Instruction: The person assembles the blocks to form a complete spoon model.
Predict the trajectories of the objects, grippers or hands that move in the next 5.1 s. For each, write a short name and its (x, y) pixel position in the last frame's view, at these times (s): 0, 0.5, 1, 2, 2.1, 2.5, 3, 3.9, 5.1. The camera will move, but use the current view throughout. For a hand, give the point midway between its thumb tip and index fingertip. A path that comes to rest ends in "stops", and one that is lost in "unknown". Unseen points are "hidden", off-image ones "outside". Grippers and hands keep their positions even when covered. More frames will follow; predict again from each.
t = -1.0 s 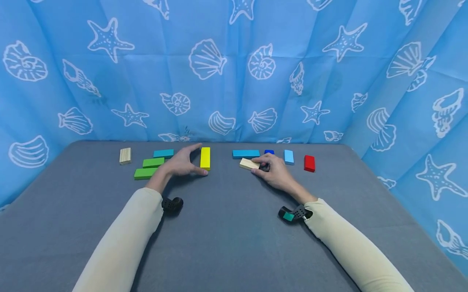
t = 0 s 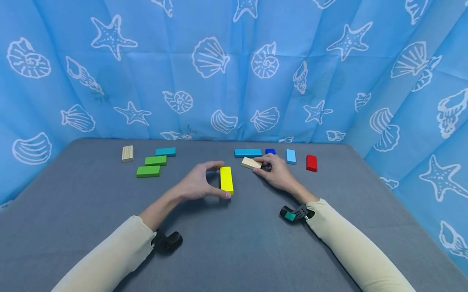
long yellow block: (227, 180) (229, 189) stops
natural wood block: (252, 164) (252, 163) (251, 164) (232, 167) (230, 169) stops
left hand: (231, 178) (234, 188) stops
right hand: (258, 165) (258, 164) (258, 165) (240, 168) (237, 169) (234, 170) (235, 170) (235, 170) (274, 152)

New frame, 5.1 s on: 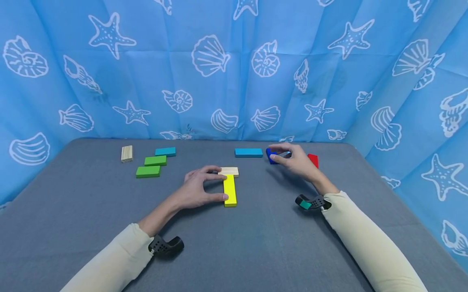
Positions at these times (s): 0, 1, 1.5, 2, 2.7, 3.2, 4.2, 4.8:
red block: (314, 160) (314, 160) (313, 161) (312, 161) (309, 157) (280, 159) (236, 210) (233, 216)
right hand: (275, 152) (315, 160) (315, 160) (316, 161) (313, 156) (283, 160) (237, 210) (234, 216)

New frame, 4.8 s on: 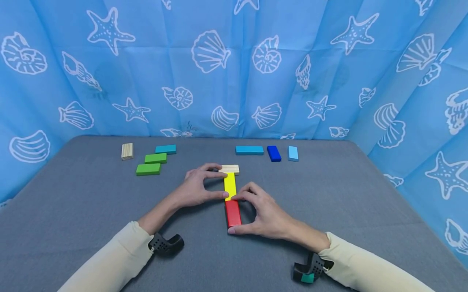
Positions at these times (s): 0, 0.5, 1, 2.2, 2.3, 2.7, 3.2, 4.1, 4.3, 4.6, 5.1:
light blue block: (293, 153) (293, 153) (293, 153) (293, 153) (293, 153) (293, 153) (293, 153) (288, 149) (280, 151) (266, 167) (246, 203)
right hand: (234, 215) (235, 215) (234, 215) (279, 162) (287, 157) (300, 151) (297, 154) (293, 149) (285, 152) (271, 167) (251, 203)

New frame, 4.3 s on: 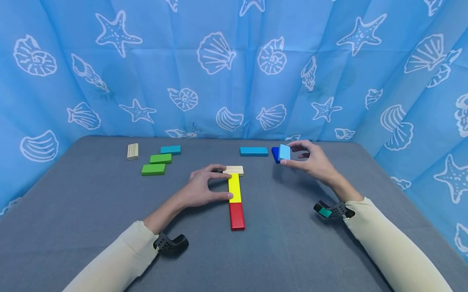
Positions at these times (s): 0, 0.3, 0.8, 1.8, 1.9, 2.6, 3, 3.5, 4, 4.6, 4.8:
light blue block: (284, 152) (271, 168) (250, 204) (240, 237) (240, 238) (240, 242) stops
right hand: (290, 154) (276, 169) (256, 204) (245, 236) (245, 237) (244, 243) (243, 243) (241, 246) (244, 234) (261, 172) (263, 161)

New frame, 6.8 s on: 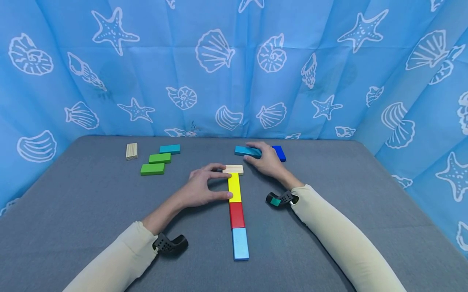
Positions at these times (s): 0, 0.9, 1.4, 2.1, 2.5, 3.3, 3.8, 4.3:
long teal block: (248, 152) (240, 154) (234, 159) stops
right hand: (251, 150) (245, 153) (238, 158) (238, 160) (238, 159) (240, 156) (240, 156) (249, 146)

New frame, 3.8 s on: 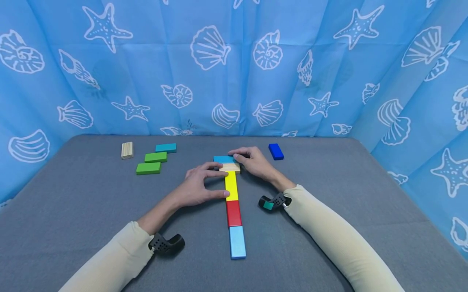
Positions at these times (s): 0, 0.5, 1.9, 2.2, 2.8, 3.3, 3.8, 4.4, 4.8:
dark blue block: (276, 152) (276, 152) (276, 151) (274, 147) (254, 146) (244, 147) stops
right hand: (237, 155) (246, 144) (279, 150) (277, 147) (257, 146) (248, 147) stops

